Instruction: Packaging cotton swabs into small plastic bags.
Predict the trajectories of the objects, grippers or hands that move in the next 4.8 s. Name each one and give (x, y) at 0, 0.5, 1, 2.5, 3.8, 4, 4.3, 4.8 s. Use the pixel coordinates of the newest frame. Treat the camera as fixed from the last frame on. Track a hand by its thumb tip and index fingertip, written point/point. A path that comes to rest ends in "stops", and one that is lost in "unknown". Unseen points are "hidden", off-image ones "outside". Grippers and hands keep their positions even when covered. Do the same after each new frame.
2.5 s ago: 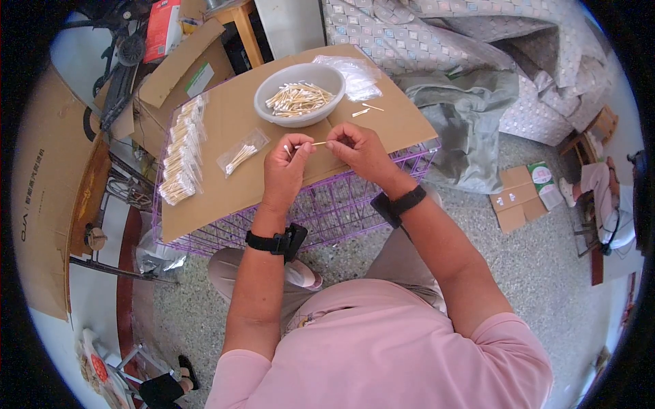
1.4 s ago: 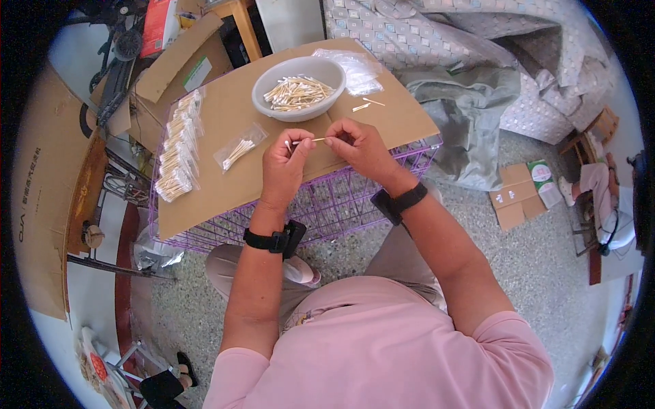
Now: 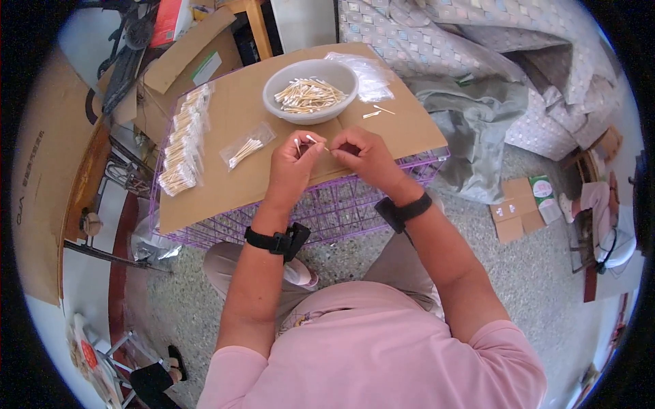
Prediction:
small bunch of cotton swabs: (298, 147) (314, 156) (308, 147) (273, 160) (284, 159) (286, 159) (296, 163) (314, 173)
wooden cotton swab: (322, 146) (336, 149) (326, 148) hidden hidden hidden hidden hidden
wooden cotton swab: hidden hidden hidden hidden (312, 152) (305, 157) (320, 163) (331, 164)
left hand: (320, 144)/(321, 140) (327, 153)/(328, 154) (323, 145)/(330, 148) (280, 156)/(293, 158) (303, 158)/(309, 150) (304, 157)/(312, 150) (309, 161)/(319, 157) (322, 169)/(323, 168)
right hand: (338, 154)/(339, 149) (342, 148)/(343, 145) (334, 157)/(336, 153) (323, 126)/(317, 114) (324, 159)/(324, 155) (320, 160)/(321, 157) (328, 167)/(330, 163) (333, 165)/(337, 163)

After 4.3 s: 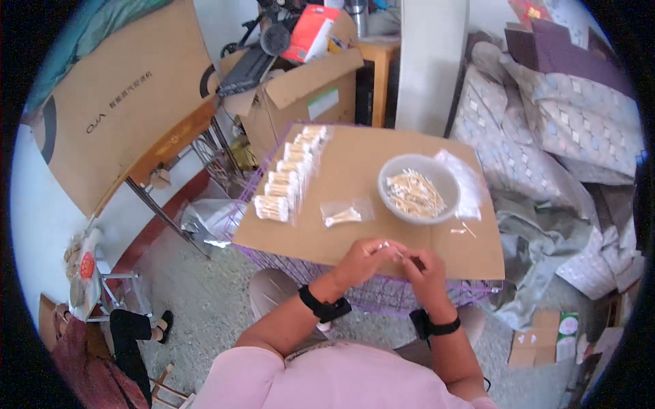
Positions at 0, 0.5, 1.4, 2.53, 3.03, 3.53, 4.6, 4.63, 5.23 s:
small bunch of cotton swabs: (382, 246) (391, 259) (393, 242) (375, 238) (329, 234) hidden hidden hidden hidden
left hand: (393, 250)/(402, 249) (399, 260)/(400, 258) (401, 243)/(404, 249) (388, 236)/(395, 241) (343, 227)/(364, 237) (112, 405)/(111, 407) (137, 396)/(127, 395) (140, 393)/(130, 391) (119, 349)/(104, 336)
right hand: (405, 261)/(408, 258) (409, 261)/(413, 260) (406, 257)/(406, 254) (471, 308)/(507, 243) unknown

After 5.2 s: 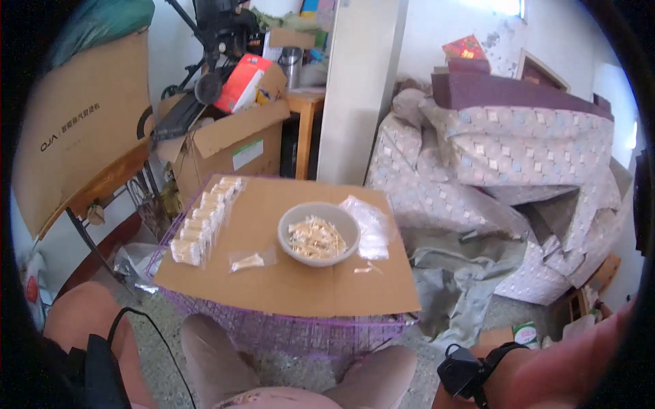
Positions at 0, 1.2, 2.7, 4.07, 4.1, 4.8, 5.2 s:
wooden cotton swab: hidden hidden (318, 282) (322, 288) (321, 288) (306, 292) (310, 289)
left hand: (52, 318)/(44, 301) (294, 280)/(304, 289) (295, 273)/(308, 276) (312, 294)/(310, 291) (311, 292)/(310, 290) (303, 287)/(306, 286) (298, 284)/(302, 282)

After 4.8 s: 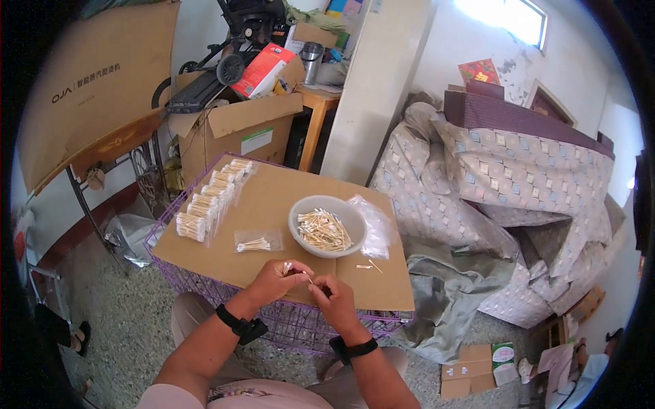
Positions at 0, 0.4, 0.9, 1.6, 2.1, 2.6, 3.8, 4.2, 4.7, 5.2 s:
small bunch of cotton swabs: (286, 269) (281, 267) (294, 272) (284, 267) (284, 268) (294, 272) (306, 275) (294, 266) stops
right hand: (312, 287)/(317, 285) (319, 284)/(321, 280) (326, 281)/(331, 273) (323, 282)/(324, 279) (318, 285)/(322, 282) (324, 283)/(328, 282) (314, 290)/(314, 285) (314, 288)/(314, 281) (347, 258)/(347, 252) (333, 248)/(335, 243)

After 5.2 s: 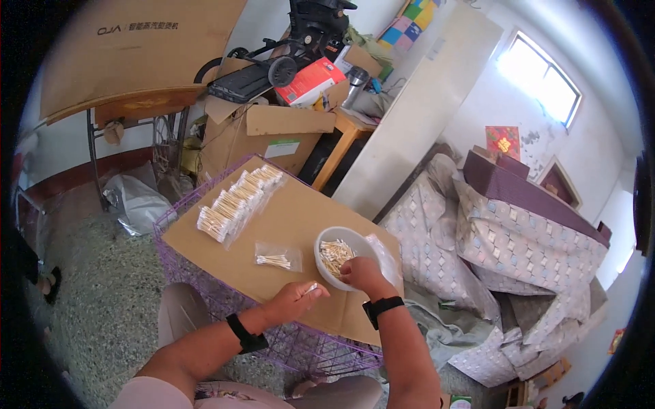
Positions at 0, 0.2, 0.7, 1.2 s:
wooden cotton swab: hidden hidden (346, 281) (328, 305)
right hand: (342, 278)/(345, 274) (342, 279)/(344, 274) (347, 282)/(347, 282) (329, 305)/(327, 307)

